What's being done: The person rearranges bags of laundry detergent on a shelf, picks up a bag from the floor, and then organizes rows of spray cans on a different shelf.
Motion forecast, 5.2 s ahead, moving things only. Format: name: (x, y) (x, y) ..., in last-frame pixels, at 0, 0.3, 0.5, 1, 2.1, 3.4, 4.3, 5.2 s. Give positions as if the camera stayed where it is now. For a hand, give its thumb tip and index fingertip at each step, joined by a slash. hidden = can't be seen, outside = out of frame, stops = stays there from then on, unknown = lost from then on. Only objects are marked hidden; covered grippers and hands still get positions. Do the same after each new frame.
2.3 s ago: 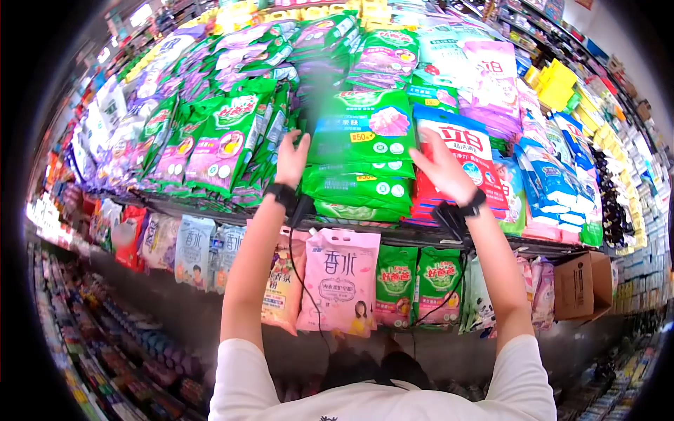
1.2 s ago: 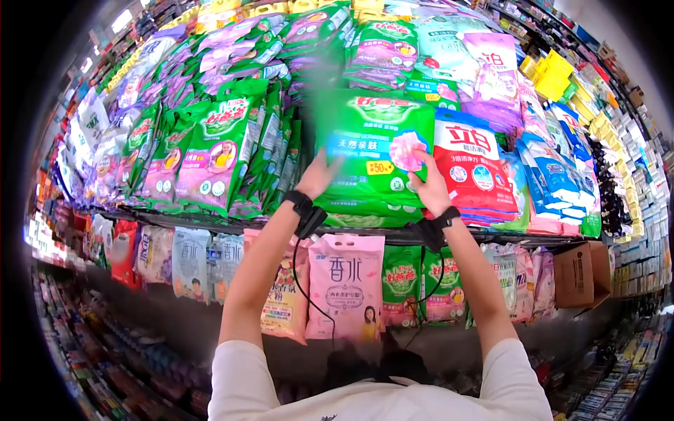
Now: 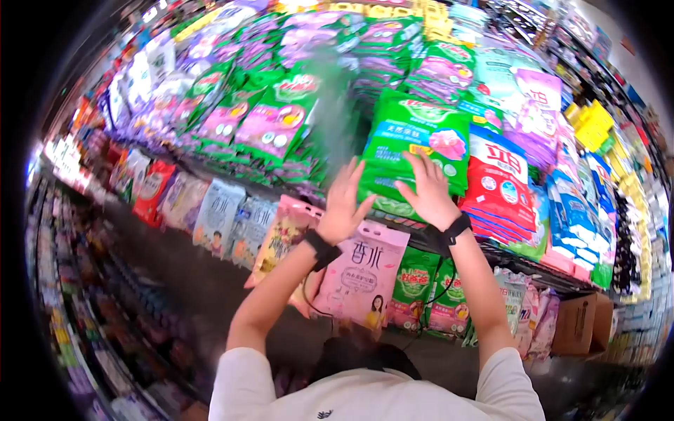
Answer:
green and pink detergent bag: (279, 114) (279, 114) (279, 114) (279, 114) (285, 100) (282, 101) (284, 108) (284, 108)
left hand: (373, 199)/(360, 162) (255, 216)/(239, 194) (222, 213)/(209, 194) (209, 187)/(202, 165) (267, 130)/(260, 101) (253, 136)/(245, 123) (207, 260)/(202, 236) (279, 391)/(284, 379)
right hand: (399, 185)/(408, 152) (341, 208)/(340, 179) (335, 215)/(334, 188) (251, 206)/(271, 174) (288, 130)/(300, 106) (283, 138)/(308, 115) (246, 254)/(262, 233) (335, 414)/(343, 405)

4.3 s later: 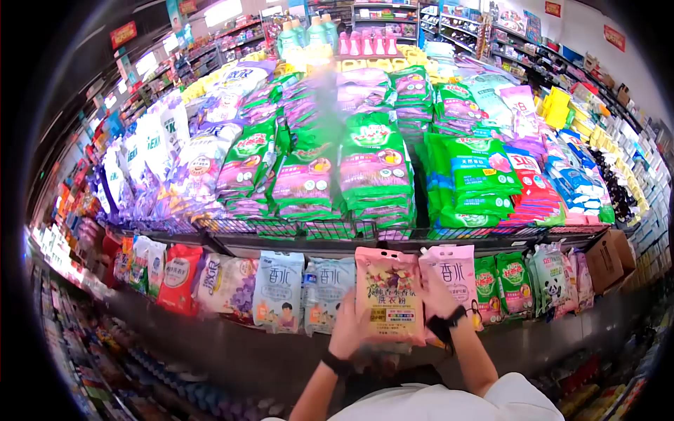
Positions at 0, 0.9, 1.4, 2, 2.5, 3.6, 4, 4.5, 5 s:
left hand: (367, 312)/(353, 289) (488, 381)/(491, 365) (572, 381)/(578, 369) (617, 321)/(620, 315) (634, 312)/(636, 309) (662, 282)/(662, 281) (656, 274)/(655, 272) (644, 262)/(641, 261) (634, 260)/(628, 260)
right hand: (411, 287)/(416, 265) (533, 364)/(532, 356) (572, 388)/(572, 385) (625, 334)/(624, 333) (640, 327)/(639, 327) (661, 298)/(660, 300) (662, 289)/(661, 290) (644, 267)/(643, 267) (637, 253)/(635, 250)

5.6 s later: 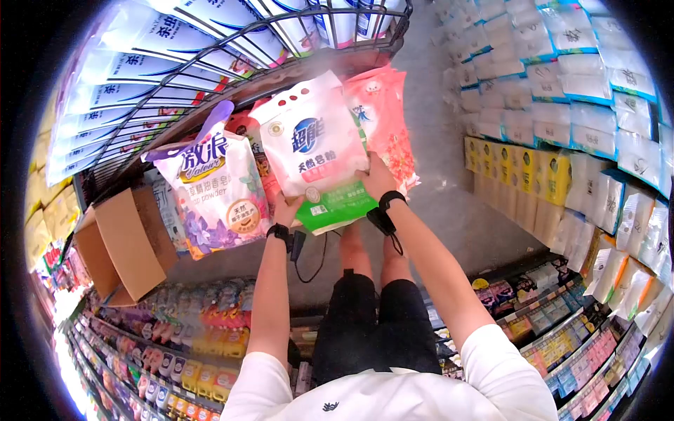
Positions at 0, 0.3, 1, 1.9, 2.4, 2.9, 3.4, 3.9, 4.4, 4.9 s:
left hand: (303, 198)/(287, 187) (314, 205)/(287, 191) (534, 256)/(532, 227) (610, 124)/(602, 85) (573, 94)/(554, 55) (587, 204)/(577, 193) (582, 214)/(576, 198) unknown
right hand: (356, 170)/(363, 154) (399, 196)/(408, 184) (576, 269)/(579, 249) (642, 121)/(634, 95) (613, 77)/(599, 52) (628, 95)/(616, 70) unknown

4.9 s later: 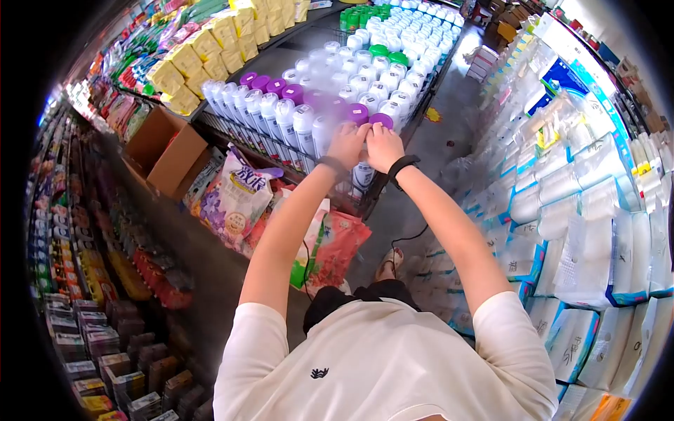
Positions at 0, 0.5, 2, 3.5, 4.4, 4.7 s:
white spray can with clear cap: (366, 166) (366, 168) (363, 159) (177, 231) (294, 161) (319, 152)
left hand: (362, 150)/(369, 125) (360, 154)/(368, 122) (306, 240)/(301, 217) (167, 292)/(168, 281) (256, 200)/(259, 182) (317, 171)/(315, 146)
right hand: (364, 150)/(371, 134) (363, 153)/(371, 133) (359, 155)/(382, 135) (195, 310)/(195, 305) (332, 152)/(333, 128) (345, 142)/(333, 124)

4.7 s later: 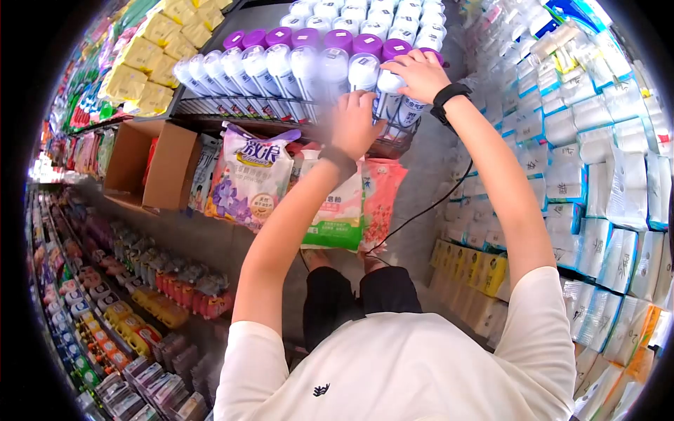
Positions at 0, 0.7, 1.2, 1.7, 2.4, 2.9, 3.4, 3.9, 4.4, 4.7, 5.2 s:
white spray can with clear cap: (362, 84) (357, 87) (359, 87) (359, 88) (364, 91) (364, 91) (364, 91) (364, 91) (353, 88) (346, 86) (344, 83)
left hand: (382, 123)/(375, 94) (378, 96)/(382, 61) (382, 92)/(390, 60) (374, 83)/(387, 58) (370, 79)/(362, 53) (365, 78)/(355, 49) (361, 77)/(359, 52) (359, 76)/(363, 51) (329, 71)/(319, 46) (322, 72)/(317, 48) (320, 76)/(316, 48)
right hand: (402, 84)/(384, 65) (393, 83)/(396, 63) (397, 83)/(397, 66) (394, 82)/(403, 66) (390, 83)/(401, 67) (374, 78)/(368, 56) (375, 73)/(370, 58) (371, 70)/(373, 59) (341, 66)/(335, 49) (333, 58)/(326, 52) (337, 61)/(327, 47)

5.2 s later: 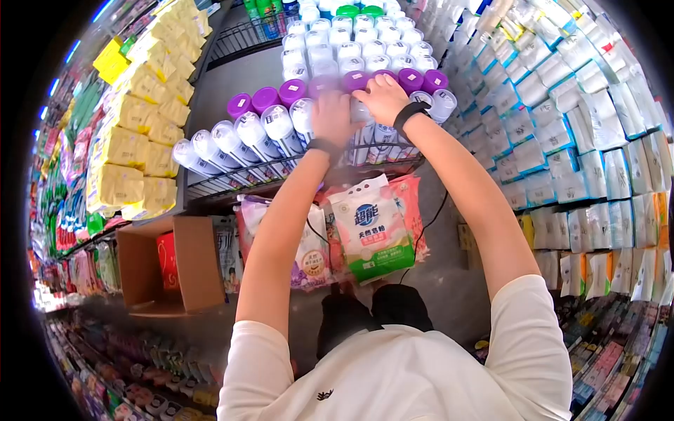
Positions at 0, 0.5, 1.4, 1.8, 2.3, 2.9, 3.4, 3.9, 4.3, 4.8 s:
left hand: (361, 122)/(349, 96) (359, 123)/(350, 97) (361, 117)/(354, 94) (352, 118)/(336, 86) (334, 120)/(319, 100) (332, 119)/(319, 97) (330, 122)/(319, 97) (332, 131)/(317, 99) (339, 124)/(320, 98) (335, 127)/(323, 103)
right hand: (373, 104)/(357, 93) (365, 111)/(360, 95) (366, 115)/(371, 96) (362, 114)/(363, 91) (339, 111)/(331, 102) (337, 111)/(330, 99) (335, 121)/(328, 100) (332, 116)/(330, 90) (328, 114)/(342, 92) (339, 116)/(339, 97)

